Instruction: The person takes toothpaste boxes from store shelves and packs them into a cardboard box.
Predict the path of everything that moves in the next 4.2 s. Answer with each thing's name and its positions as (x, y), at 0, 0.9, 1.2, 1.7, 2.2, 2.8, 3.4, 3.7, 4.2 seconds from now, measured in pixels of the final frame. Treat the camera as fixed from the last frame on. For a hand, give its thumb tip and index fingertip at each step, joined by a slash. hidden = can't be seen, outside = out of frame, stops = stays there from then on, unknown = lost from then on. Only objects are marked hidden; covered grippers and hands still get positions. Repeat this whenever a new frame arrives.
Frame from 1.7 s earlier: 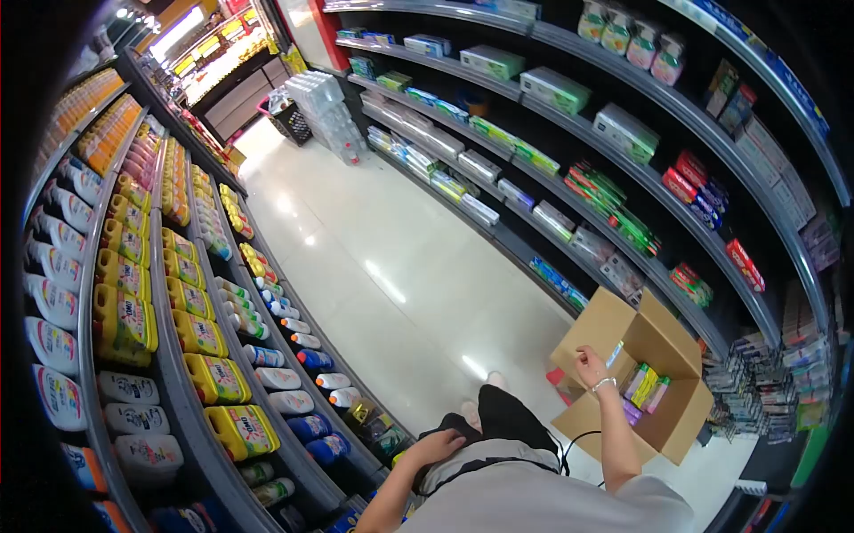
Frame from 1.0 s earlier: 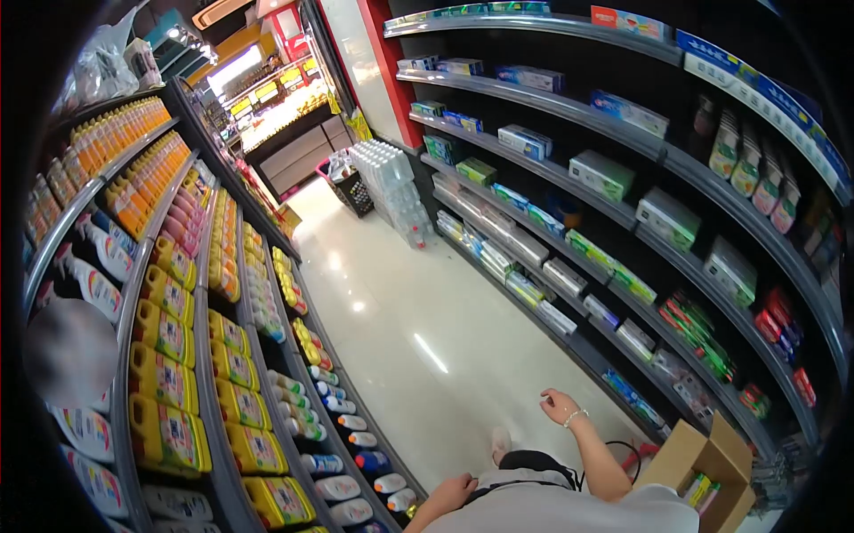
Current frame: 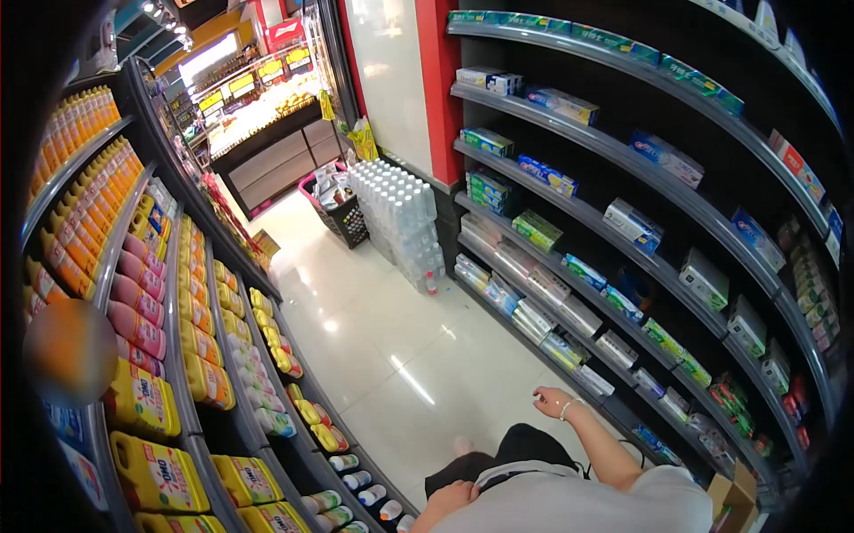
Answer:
white Doctor toothpaste box: (484, 81) (484, 81) (484, 81) (484, 81) (481, 83) (475, 72) (471, 190) (495, 218) (544, 323)
blue and green Darlie toothpaste box: (483, 143) (483, 143) (483, 143) (483, 143) (483, 143) (483, 143) (489, 145) (485, 134) (521, 253)
left hand: (479, 487)/(472, 491) (424, 348)/(417, 354) (423, 298)/(415, 306) (416, 197)/(416, 202) (422, 176)/(428, 174) (440, 160)/(448, 158) (482, 150)/(491, 139) (480, 140)/(491, 129) (535, 241)/(533, 255)
right hand: (535, 404)/(535, 396) (472, 322)/(474, 319) (472, 262)/(474, 260) (480, 82)/(482, 72) (485, 84)/(487, 76) (474, 75)/(481, 61) (466, 193)/(480, 192) (488, 221)/(504, 225) (544, 328)/(548, 320)

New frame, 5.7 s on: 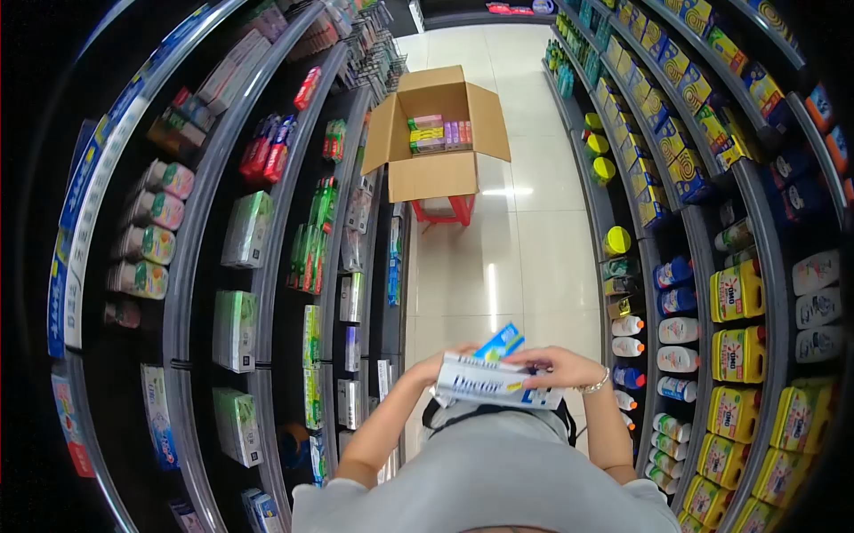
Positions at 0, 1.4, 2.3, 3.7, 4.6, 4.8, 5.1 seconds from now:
white Doctor toothpaste box: (496, 382) (551, 69) (431, 144) (423, 165) stops
blue and green Darlie toothpaste box: (494, 348) (522, 149) (467, 121) (425, 192) (429, 183) hidden hidden
left hand: (477, 363)/(485, 353) (523, 134)/(514, 140) (460, 115)/(459, 122) (430, 179)/(423, 189) (500, 142)/(495, 141) (517, 176)/(514, 173) (597, 55)/(604, 70)
right hand: (524, 388)/(508, 364) (563, 78)/(547, 73) (445, 149)/(443, 151) (450, 163)/(452, 165) (436, 181)/(436, 184) (434, 159)/(437, 163) (442, 149)/(442, 154)

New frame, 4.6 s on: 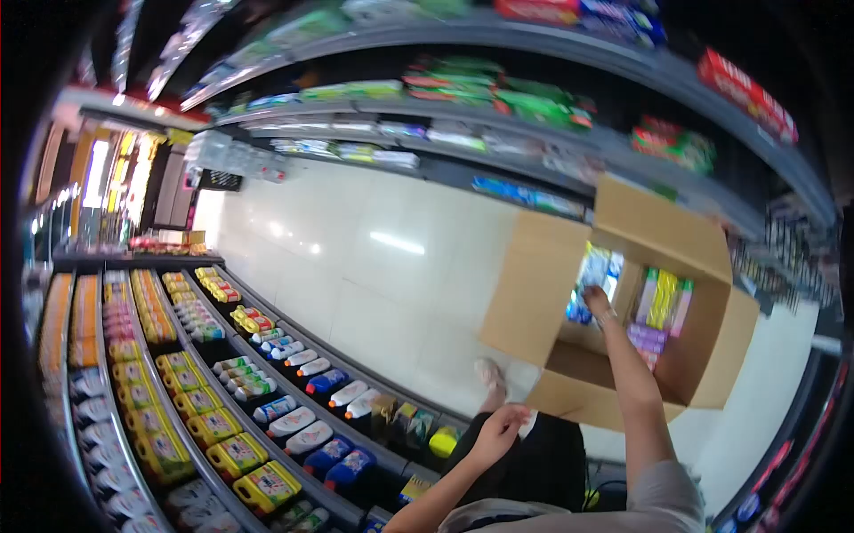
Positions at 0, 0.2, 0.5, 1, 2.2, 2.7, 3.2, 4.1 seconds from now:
silver and green toothpaste box: hidden hidden hidden hidden (231, 44) (231, 44) (234, 45) (249, 47)
left hand: (519, 418)/(526, 413) (436, 410)/(444, 410) (132, 491)/(149, 497) (84, 429)/(84, 434) (257, 67)/(267, 50) (261, 47)/(255, 30) (221, 60)/(217, 52) (228, 51)/(247, 42)
right hand: (581, 288)/(582, 286) (599, 303)/(594, 303) (566, 328)/(561, 324) (470, 269)/(467, 268) (307, 42)/(322, 24) (303, 32)/(319, 7) (252, 53)/(258, 31) (260, 23)/(282, 17)

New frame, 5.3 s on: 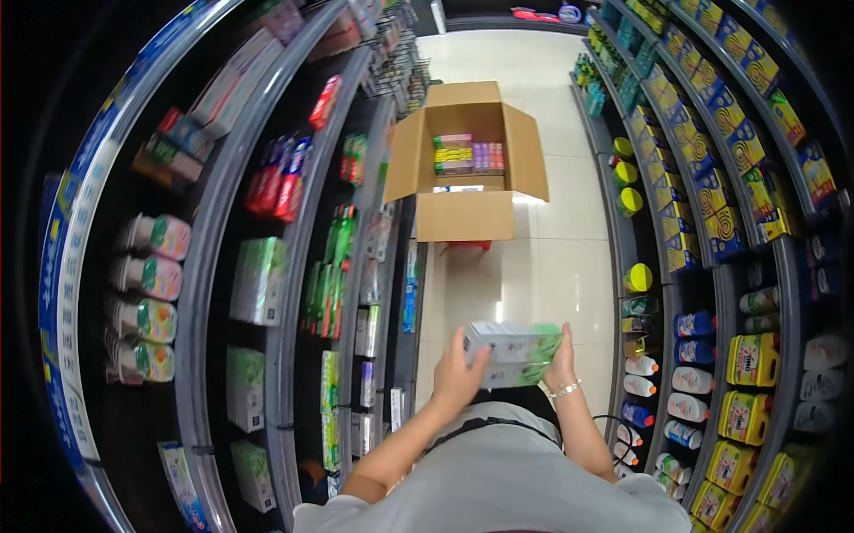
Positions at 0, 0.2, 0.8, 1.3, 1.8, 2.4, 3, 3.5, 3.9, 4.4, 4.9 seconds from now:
silver and green toothpaste box: (511, 372) (551, 335) (610, 263) (602, 158) (569, 138) (526, 108) (498, 193) (503, 208) (497, 203) stops
silver and green toothpaste box: (512, 341) (551, 296) (620, 217) (587, 126) (541, 125) (519, 157) (531, 185) (513, 169) (493, 151) (487, 185) (490, 203)
left hand: (486, 350)/(463, 326) (503, 291)/(498, 282) (581, 220)/(594, 237) (562, 131)/(560, 140) (531, 132)/(522, 146) (526, 161)/(525, 178) (546, 186)/(549, 207) (531, 165)/(531, 184) (510, 153)/(501, 165) (507, 166)/(491, 180) (519, 170)/(495, 185)
right hand: (564, 323)/(532, 327) (626, 292)/(593, 286) (657, 229)/(653, 217) (623, 135)/(618, 127) (572, 122)/(559, 125) (532, 97)/(518, 101) (502, 180)/(490, 187) (503, 193)/(495, 201) (490, 157)/(482, 171) (492, 175)/(481, 179) (495, 192)/(484, 195)

